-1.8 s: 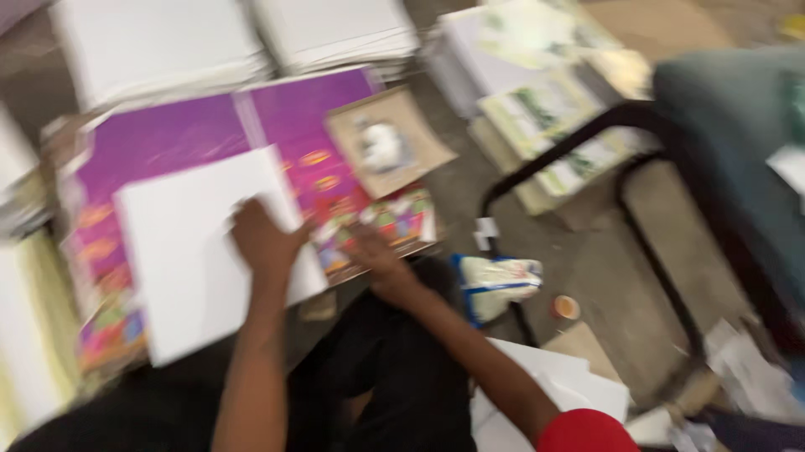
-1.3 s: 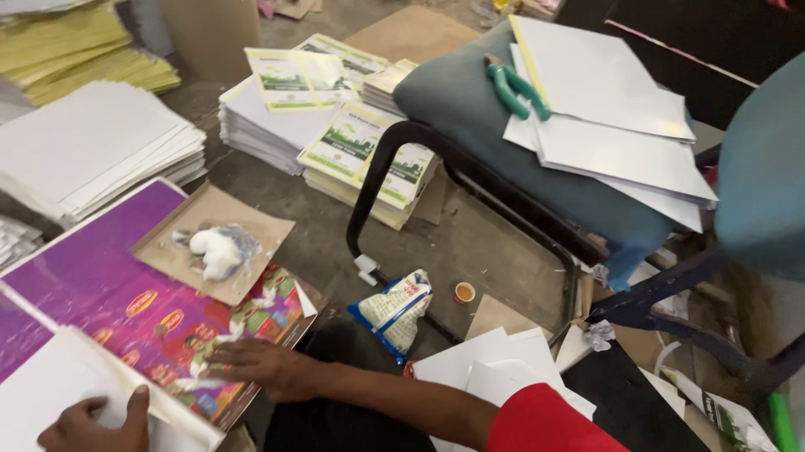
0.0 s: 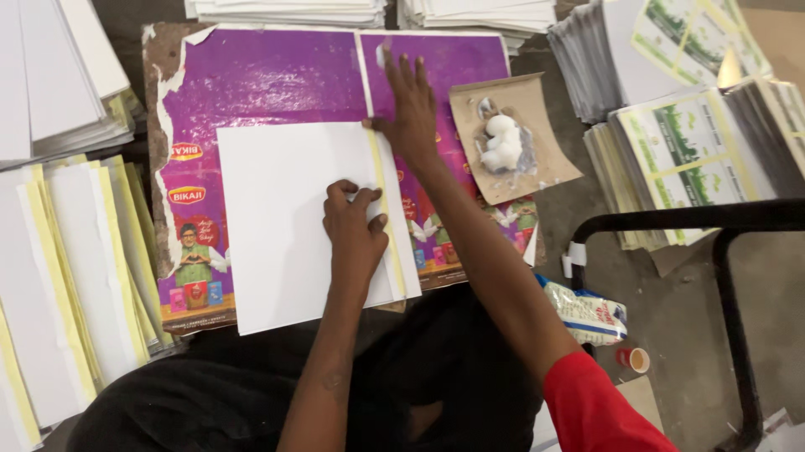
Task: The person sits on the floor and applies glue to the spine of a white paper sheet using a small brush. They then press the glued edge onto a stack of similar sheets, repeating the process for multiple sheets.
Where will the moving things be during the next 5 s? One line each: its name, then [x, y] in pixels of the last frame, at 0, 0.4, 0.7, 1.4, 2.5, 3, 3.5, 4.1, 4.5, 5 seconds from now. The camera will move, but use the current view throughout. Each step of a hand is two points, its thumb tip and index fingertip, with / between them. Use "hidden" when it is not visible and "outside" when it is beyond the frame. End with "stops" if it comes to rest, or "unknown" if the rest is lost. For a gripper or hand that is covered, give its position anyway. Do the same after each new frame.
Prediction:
white paper booklet with yellow spine: [314, 226] [311, 225] [310, 217] [321, 229] [346, 215] [117, 225] outside [34, 300] stops
left hand: [384, 221]/[379, 195] [374, 218]/[373, 202] [376, 218]/[373, 201] [365, 217]/[378, 201] [302, 227]/[245, 211] [33, 249]/outside outside [376, 209]/[383, 191] stops
right hand: [365, 127]/[388, 52] [393, 224]/[425, 156] [408, 286]/[435, 220] [417, 290]/[423, 251] [476, 240]/[518, 208] [465, 248]/[466, 221] [461, 245]/[481, 212] [420, 152]/[411, 117] [403, 149]/[388, 124] [428, 283]/[405, 250]

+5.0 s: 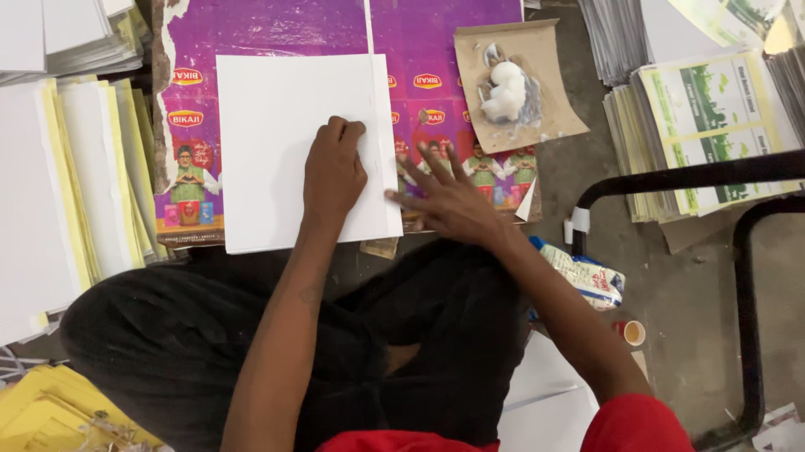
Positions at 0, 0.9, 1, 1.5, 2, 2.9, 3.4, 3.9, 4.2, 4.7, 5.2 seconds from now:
left hand: [350, 152]/[359, 129] [377, 162]/[361, 157] [376, 160]/[363, 161] [382, 156]/[364, 163] [384, 158]/[363, 161] [375, 153]/[356, 154] [371, 164]/[359, 128] [375, 163]/[370, 144] [375, 163]/[370, 146] [374, 163]/[369, 143] [364, 159]/[366, 146]
right hand: [409, 229]/[385, 193] [434, 219]/[435, 177] [434, 217]/[440, 173] [413, 126]/[440, 73] [394, 57]/[416, 13] [385, 145]/[405, 85] [372, 101]/[408, 46] [373, 96]/[395, 27] [385, 160]/[417, 88] [380, 230]/[424, 152] [390, 159]/[389, 110]

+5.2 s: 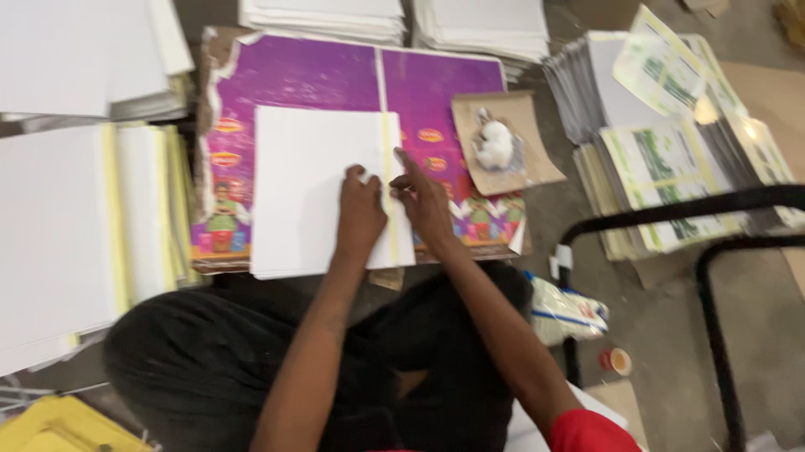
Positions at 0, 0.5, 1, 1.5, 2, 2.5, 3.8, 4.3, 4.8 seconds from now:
white paper booklet with yellow spine: [330, 191] [330, 189] [339, 198] [339, 197] [316, 196] [121, 131] [55, 243] stops
left hand: [376, 193]/[378, 182] [377, 198]/[381, 182] [382, 194]/[383, 187] [292, 192]/[244, 179] [266, 191]/[233, 174] [29, 163]/[12, 152] [380, 186]/[385, 174] [372, 186]/[381, 166] [369, 183]/[377, 163]
right hand: [400, 192]/[401, 151] [403, 113]/[393, 74] [457, 210]/[489, 183] [459, 213]/[495, 189] [457, 211]/[493, 188] [456, 211]/[491, 187] [441, 213]/[448, 179] [426, 140]/[391, 109] [433, 179]/[388, 161]

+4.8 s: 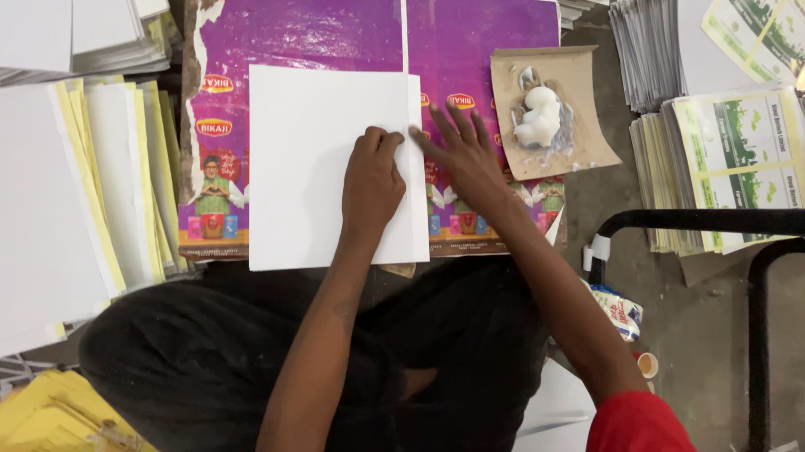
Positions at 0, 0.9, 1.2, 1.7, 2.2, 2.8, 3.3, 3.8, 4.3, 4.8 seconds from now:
white paper booklet with yellow spine: [337, 168] [337, 168] [340, 172] [338, 166] [337, 162] [338, 163] [335, 171] [336, 171] [347, 190] [185, 166]
left hand: [388, 158]/[399, 135] [426, 175]/[394, 144] [407, 167]/[392, 162] [401, 166]/[392, 164] [400, 172]/[387, 139] [403, 164]/[390, 148] [397, 168]/[387, 146] [394, 165]/[391, 147] [329, 159]/[282, 122] [97, 137]/[54, 111]
right hand: [462, 153]/[411, 129] [471, 272]/[447, 247] [474, 268]/[457, 236] [466, 218]/[499, 172] [400, 123]/[459, 47] [404, 155]/[445, 80] [398, 258]/[449, 189] [398, 255]/[425, 207] [438, 245]/[459, 204] [452, 266]/[495, 232]

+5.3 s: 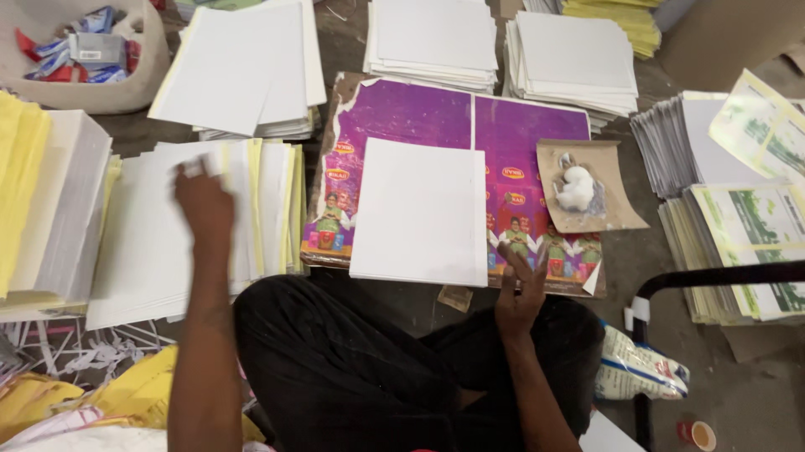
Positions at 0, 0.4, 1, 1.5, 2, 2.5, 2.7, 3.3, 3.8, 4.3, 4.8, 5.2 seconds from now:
white paper booklet with yellow spine: [420, 212] [420, 212] [420, 212] [420, 212] [420, 212] [420, 212] [420, 212] [398, 215] [398, 205] [400, 203] [399, 203] [398, 216]
left hand: [224, 184]/[205, 159] [412, 205]/[417, 182] [411, 202]/[418, 184] [436, 203]/[440, 190] [432, 211]/[439, 191] [439, 208]/[439, 195] [463, 216]/[438, 196] [462, 218]/[430, 202] [450, 214]/[435, 202] [450, 216]/[435, 197] [444, 216]/[444, 195] [442, 223]/[442, 217]
right hand: [508, 264]/[529, 241] [578, 213]/[581, 176] [601, 193]/[585, 179] [499, 192]/[488, 164] [486, 184]/[455, 164] [492, 290]/[457, 272] [492, 303]/[462, 289] [514, 282]/[499, 252] [507, 261]/[513, 232] [447, 201]/[488, 147] [444, 169]/[475, 113] [453, 259]/[484, 207]

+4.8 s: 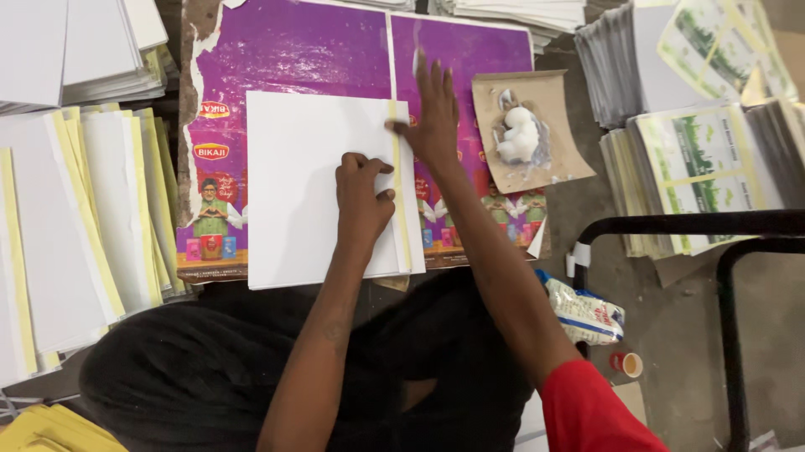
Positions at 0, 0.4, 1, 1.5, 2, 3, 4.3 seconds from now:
white paper booklet with yellow spine: [332, 188] [333, 198] [340, 200] [324, 200] [53, 212] [48, 229] [48, 229]
left hand: [390, 197]/[389, 171] [388, 202]/[388, 196] [372, 178]/[372, 169] [271, 199]/[233, 181] outside [380, 190]/[389, 167] [397, 203]/[384, 204]
right hand: [387, 128]/[422, 55] [404, 248]/[439, 189] [411, 299]/[440, 262] [437, 279]/[484, 255] [447, 273]/[487, 245] [446, 156]/[405, 129] [465, 274]/[467, 242]

